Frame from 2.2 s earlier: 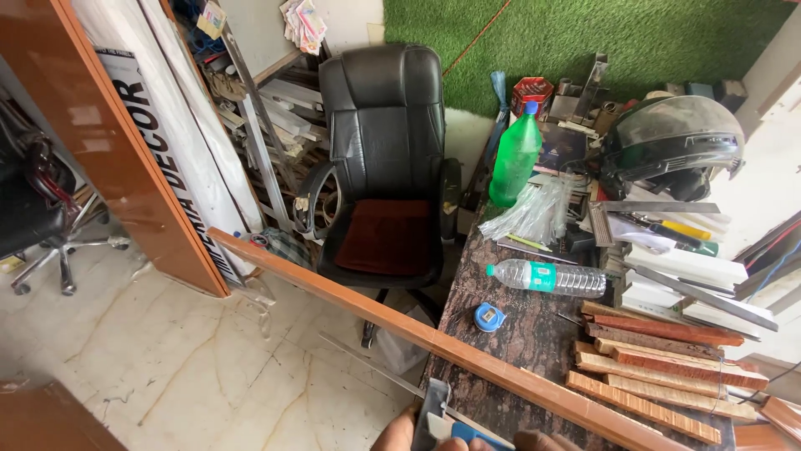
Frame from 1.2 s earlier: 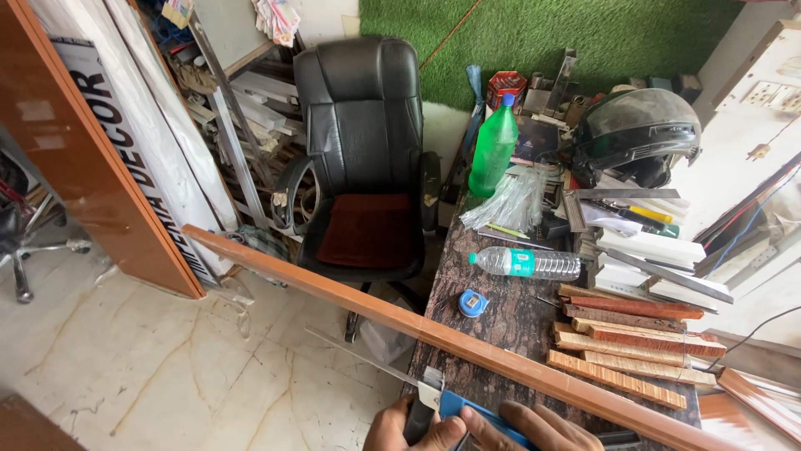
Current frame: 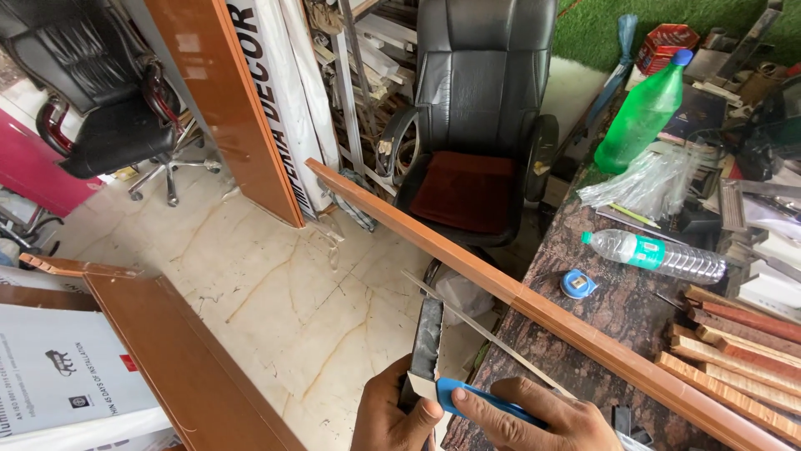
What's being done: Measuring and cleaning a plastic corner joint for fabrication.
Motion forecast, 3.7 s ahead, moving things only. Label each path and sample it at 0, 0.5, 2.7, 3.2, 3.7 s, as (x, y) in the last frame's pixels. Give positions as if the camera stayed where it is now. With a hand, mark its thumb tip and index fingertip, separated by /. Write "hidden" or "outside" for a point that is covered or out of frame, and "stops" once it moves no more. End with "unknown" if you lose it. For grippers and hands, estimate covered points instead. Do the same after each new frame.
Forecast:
black L-shaped plastic corner joint: (423, 363) (454, 351) (475, 340) (468, 338) (462, 337)
blue utility knife: (476, 401) (505, 389) hidden hidden (543, 381)
left hand: (436, 398)/(442, 377) (459, 383)/(471, 378) (468, 370)/(471, 355) unknown
right hand: (488, 437)/(460, 396) (511, 427)/(489, 384) unknown

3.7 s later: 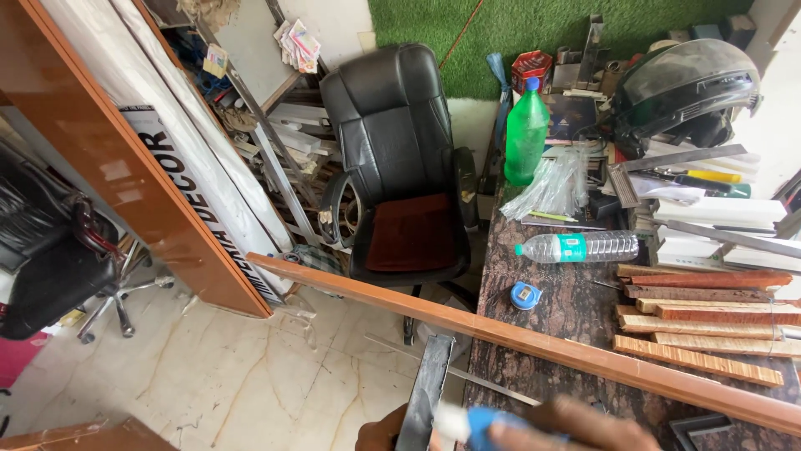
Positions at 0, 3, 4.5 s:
black L-shaped plastic corner joint: (423, 398) (426, 400) (458, 432)
blue utility knife: (491, 426) (511, 340) (520, 329)
left hand: (418, 435)/(416, 406) (428, 413)/(458, 399) (404, 383)/(464, 374)
right hand: (540, 422)/(518, 394) (486, 369)/(487, 368) (560, 370)/(531, 341)

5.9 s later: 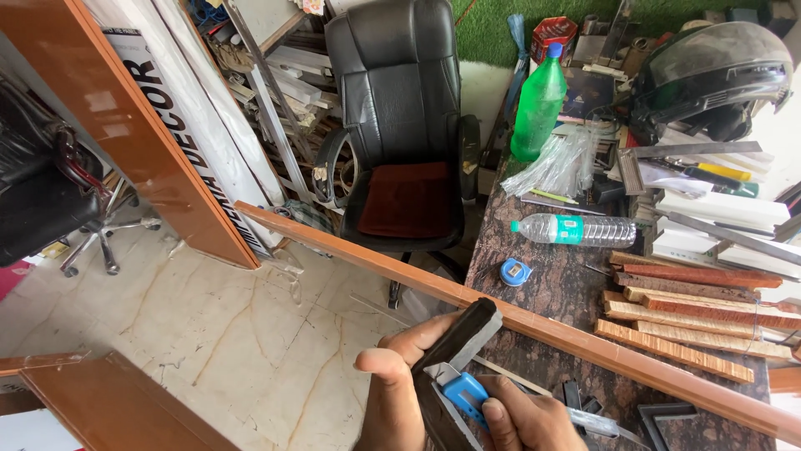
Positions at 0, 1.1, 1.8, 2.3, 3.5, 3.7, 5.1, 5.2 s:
black L-shaped plastic corner joint: (432, 373) (420, 371) (413, 379) (420, 378) (447, 362) (440, 360) (460, 374) (449, 343)
blue utility knife: (466, 393) (513, 401) (465, 425) (459, 408) (486, 388) (490, 381) (584, 348) (587, 358)
left hand: (360, 355)/(465, 318) (363, 341)/(458, 308) (343, 369)/(466, 316) (363, 371)/(444, 314) (491, 403)/(439, 383) (472, 381)/(427, 386) (513, 414)/(465, 329) (456, 366)/(409, 287)
right hand: (492, 396)/(477, 393) (528, 404)/(507, 368) outside/(461, 400) (474, 432)/(458, 377) (512, 414)/(498, 360) (497, 416)/(482, 362) (518, 382)/(515, 361) (515, 374)/(517, 358)

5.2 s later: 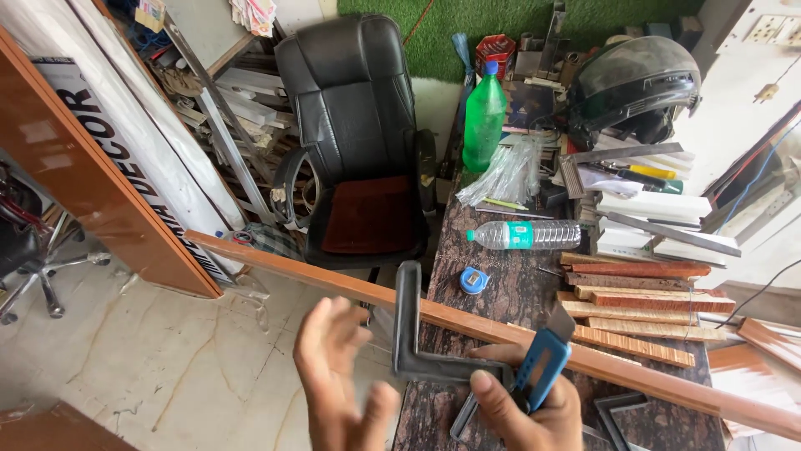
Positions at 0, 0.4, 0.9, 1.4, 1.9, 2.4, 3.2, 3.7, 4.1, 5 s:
black L-shaped plastic corner joint: (411, 361) (373, 349) (386, 365) (402, 368) (365, 300) (426, 402) (429, 399) (445, 446) (421, 428) (413, 445)
blue utility knife: (542, 363) (476, 390) (425, 407) (437, 425) (490, 401) (505, 373) (536, 399) (568, 318) (534, 414) (517, 416)
left hand: (401, 387)/(358, 309) (345, 309)/(402, 317) (380, 320)/(431, 345) (402, 315)/(439, 349) (346, 259)/(396, 261) (444, 395)/(438, 346) (472, 405)/(432, 403) outside/(439, 433) (482, 440)/(442, 422) outside
right hand: (475, 386)/(478, 370) (460, 419)/(449, 393) (434, 399)/(470, 440) (441, 422)/(456, 442) (463, 423)/(464, 390) (465, 378)/(459, 375) (526, 423)/(483, 382) (567, 351)/(539, 303) (520, 450)/(483, 408) (527, 422)/(502, 387)

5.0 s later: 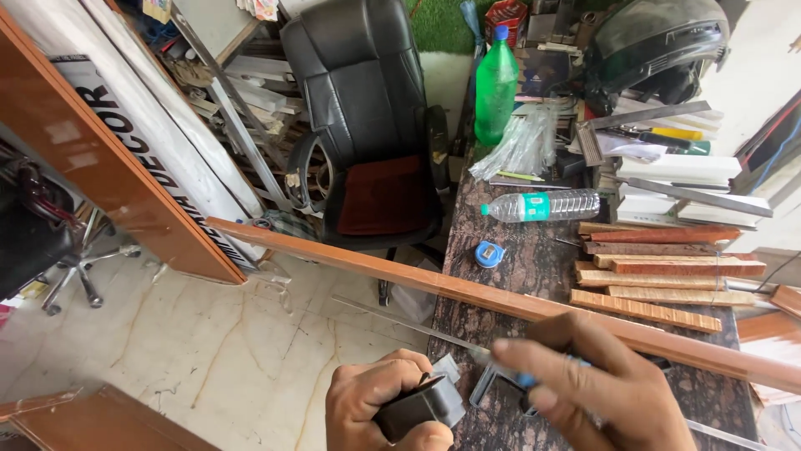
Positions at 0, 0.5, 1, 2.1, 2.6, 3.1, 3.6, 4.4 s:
black L-shaped plastic corner joint: (422, 405) (419, 395) (419, 418) (382, 378) (384, 382) (413, 369) (450, 370) (431, 330)
blue utility knife: (523, 375) (511, 362) (511, 320) (463, 334) (432, 339) (496, 409) (567, 350) (517, 341)
left hand: (448, 422)/(419, 412) (430, 427)/(433, 412) (428, 429)/(445, 430) (344, 332)/(400, 355) (354, 346)/(413, 380) (387, 300)/(412, 304) (400, 397)/(384, 282) (422, 348)/(448, 321)
right hand: (533, 380)/(507, 348) (498, 396)/(457, 364) (486, 323)/(476, 310) (440, 361)/(453, 324) (435, 350)/(433, 300) (449, 407)/(437, 371) (520, 347)/(493, 357) (511, 352)/(510, 321)

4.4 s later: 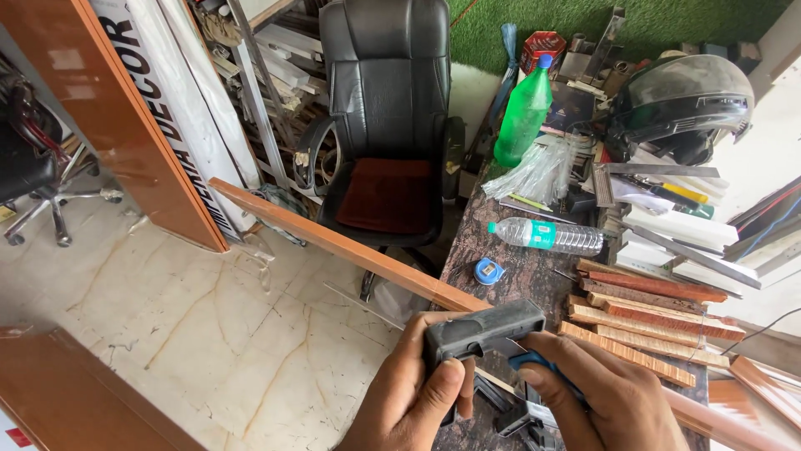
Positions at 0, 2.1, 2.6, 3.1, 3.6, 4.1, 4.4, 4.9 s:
black L-shaped plastic corner joint: (461, 336) (594, 392) (506, 362) (503, 433) (477, 407) (510, 418) (530, 425) (567, 414)
blue utility knife: (536, 363) (623, 391) (643, 424) (587, 439) (546, 402) (513, 355) (618, 384) (656, 410)
left hand: (453, 351)/(475, 330) (582, 334)/(566, 319) (514, 357)/(526, 374) (490, 417)/(507, 439) (453, 366)/(491, 436) (473, 384)/(490, 447) (509, 391)/(506, 445) (535, 436)/(554, 414)
right hand: (529, 373)/(530, 342) (625, 400)/(592, 359) (597, 388)/(583, 360) (535, 439)/(525, 394) (558, 412)/(527, 369) (528, 383)/(516, 342) (593, 373)/(564, 351) (642, 377)/(603, 360)

